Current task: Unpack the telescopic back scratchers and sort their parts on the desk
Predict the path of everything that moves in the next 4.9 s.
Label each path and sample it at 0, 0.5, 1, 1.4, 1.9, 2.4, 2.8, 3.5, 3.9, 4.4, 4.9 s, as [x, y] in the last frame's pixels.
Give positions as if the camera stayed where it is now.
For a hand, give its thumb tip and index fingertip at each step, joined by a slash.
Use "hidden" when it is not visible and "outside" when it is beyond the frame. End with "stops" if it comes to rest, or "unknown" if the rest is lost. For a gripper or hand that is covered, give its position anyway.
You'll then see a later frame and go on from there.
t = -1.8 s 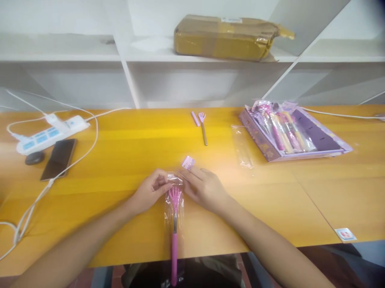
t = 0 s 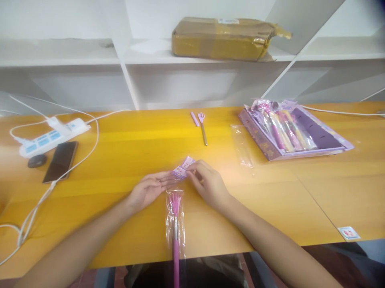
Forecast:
small purple label card: [179, 172] [179, 173] [180, 175] [178, 175] [179, 178] [176, 182] [175, 180] [177, 184] [181, 181] [177, 183] [176, 181]
left hand: [164, 184]/[180, 173] [162, 184]/[178, 173] [158, 181]/[176, 174] [157, 178]/[176, 172] [155, 172]/[179, 171] [155, 171]/[178, 168] [156, 177]/[177, 165] [160, 182]/[180, 167] [177, 192]/[184, 180] stops
right hand: [189, 172]/[187, 172] [189, 173]/[187, 173] [190, 174]/[188, 174] [188, 176]/[185, 174] [188, 176]/[180, 173] [186, 180]/[175, 175] [183, 183]/[174, 171] [182, 180]/[183, 162] [186, 175]/[180, 172] [184, 182]/[176, 179] [184, 187]/[178, 185]

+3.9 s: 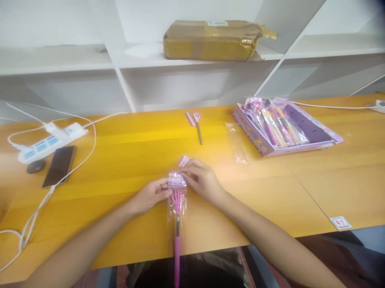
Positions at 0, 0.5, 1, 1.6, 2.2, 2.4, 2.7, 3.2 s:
pink back scratcher in clear plastic bag: [177, 226] [175, 228] [174, 228] [169, 232] [172, 232] [174, 231] [175, 230] [182, 257]
small purple label card: [177, 180] [174, 182] [172, 180] [172, 186] [172, 185] [173, 183] [172, 182] [184, 205]
left hand: [174, 191]/[180, 179] [173, 189]/[178, 181] [172, 189]/[178, 179] [174, 186]/[173, 187] [174, 187]/[176, 186] [173, 187]/[177, 183] [173, 187]/[176, 182] [186, 211]/[186, 199]
right hand: [182, 174]/[177, 171] [180, 181]/[173, 179] [180, 186]/[174, 184] [172, 187]/[174, 175] [173, 188]/[168, 176] [175, 187]/[168, 177] [173, 182]/[171, 175] [171, 280]/[174, 268]

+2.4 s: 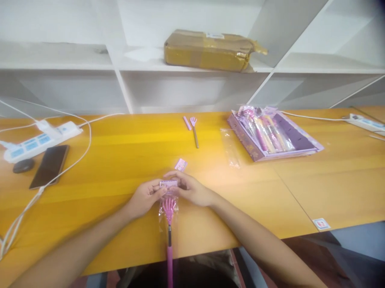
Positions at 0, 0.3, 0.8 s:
pink back scratcher in clear plastic bag: [169, 234] [170, 233] [175, 260]
small purple label card: [169, 186] [167, 184] [179, 208]
left hand: [169, 189]/[172, 185] [169, 190]/[172, 184] [181, 213]/[181, 201]
right hand: [170, 189]/[164, 179] [169, 185]/[167, 178] [164, 284]/[168, 273]

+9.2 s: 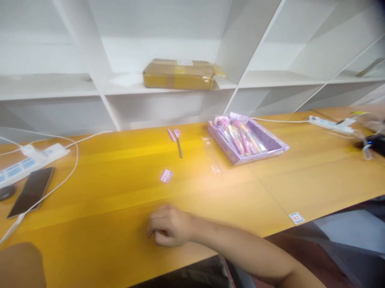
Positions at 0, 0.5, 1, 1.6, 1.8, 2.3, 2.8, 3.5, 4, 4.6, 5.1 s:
lilac claw on telescopic metal rod: [179, 143] [175, 133] [176, 139] [180, 147] [181, 151] [185, 159] [167, 206] [155, 213] [159, 214] [169, 187] [166, 180]
lilac handle grip: [171, 135] [168, 133] [172, 140] [176, 152] [179, 156] [181, 161] [156, 182] [137, 200] stops
right hand: [152, 232]/[149, 236] [166, 139]/[169, 130] [174, 146]/[170, 141] [178, 154]/[177, 155] [182, 158]/[183, 159] [189, 167]/[187, 163] [162, 181]/[155, 186] [150, 203]/[141, 202] [149, 202]/[150, 202] [179, 165]/[178, 174] [182, 163]/[182, 170]

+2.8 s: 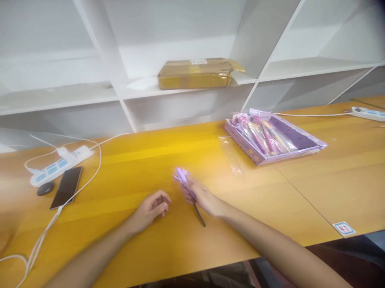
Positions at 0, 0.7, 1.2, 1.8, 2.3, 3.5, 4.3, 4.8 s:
lilac claw on telescopic metal rod: [194, 203] [181, 210] [185, 211] [193, 185] [189, 177] [188, 181] [180, 184] [175, 190]
lilac handle grip: [181, 179] [163, 196] [163, 198] [165, 194] [163, 196] [157, 200] [149, 198] [146, 201]
left hand: [167, 203]/[169, 204] [160, 191]/[163, 198] [161, 189]/[164, 191] [164, 196]/[170, 191] [164, 197]/[170, 192] [165, 199]/[168, 195] [160, 199]/[162, 194] [160, 201]/[160, 197]
right hand: [184, 179]/[176, 184] [173, 200]/[163, 199] [172, 199]/[171, 200] [201, 163]/[199, 172] [203, 161]/[202, 168] [205, 155]/[204, 164] [194, 167]/[198, 171] [190, 173]/[195, 179]

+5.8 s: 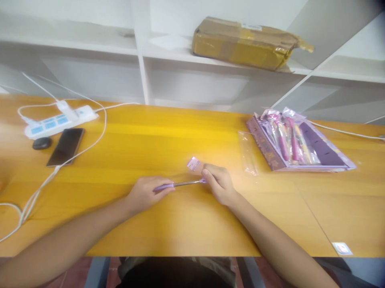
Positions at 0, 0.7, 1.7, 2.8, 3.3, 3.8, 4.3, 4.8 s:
lilac claw on telescopic metal rod: [189, 183] [186, 188] [194, 151] [197, 147] [192, 131] [206, 97] [215, 87] [212, 69]
lilac handle grip: [163, 187] [167, 191] [171, 152] [134, 144] [157, 132] [106, 95] [50, 78] [28, 53]
left hand: [173, 189]/[173, 185] [174, 193]/[175, 188] [175, 155]/[174, 150] [185, 153]/[187, 147] [174, 136]/[182, 130] [127, 97]/[123, 95] [81, 80]/[72, 79] [73, 64]/[44, 55]
right hand: [204, 170]/[207, 183] [194, 176]/[195, 190] [220, 156]/[220, 163] [211, 153]/[203, 151] [214, 133]/[201, 133] [280, 98]/[267, 99] [334, 96]/[324, 93] [347, 82]/[338, 77]

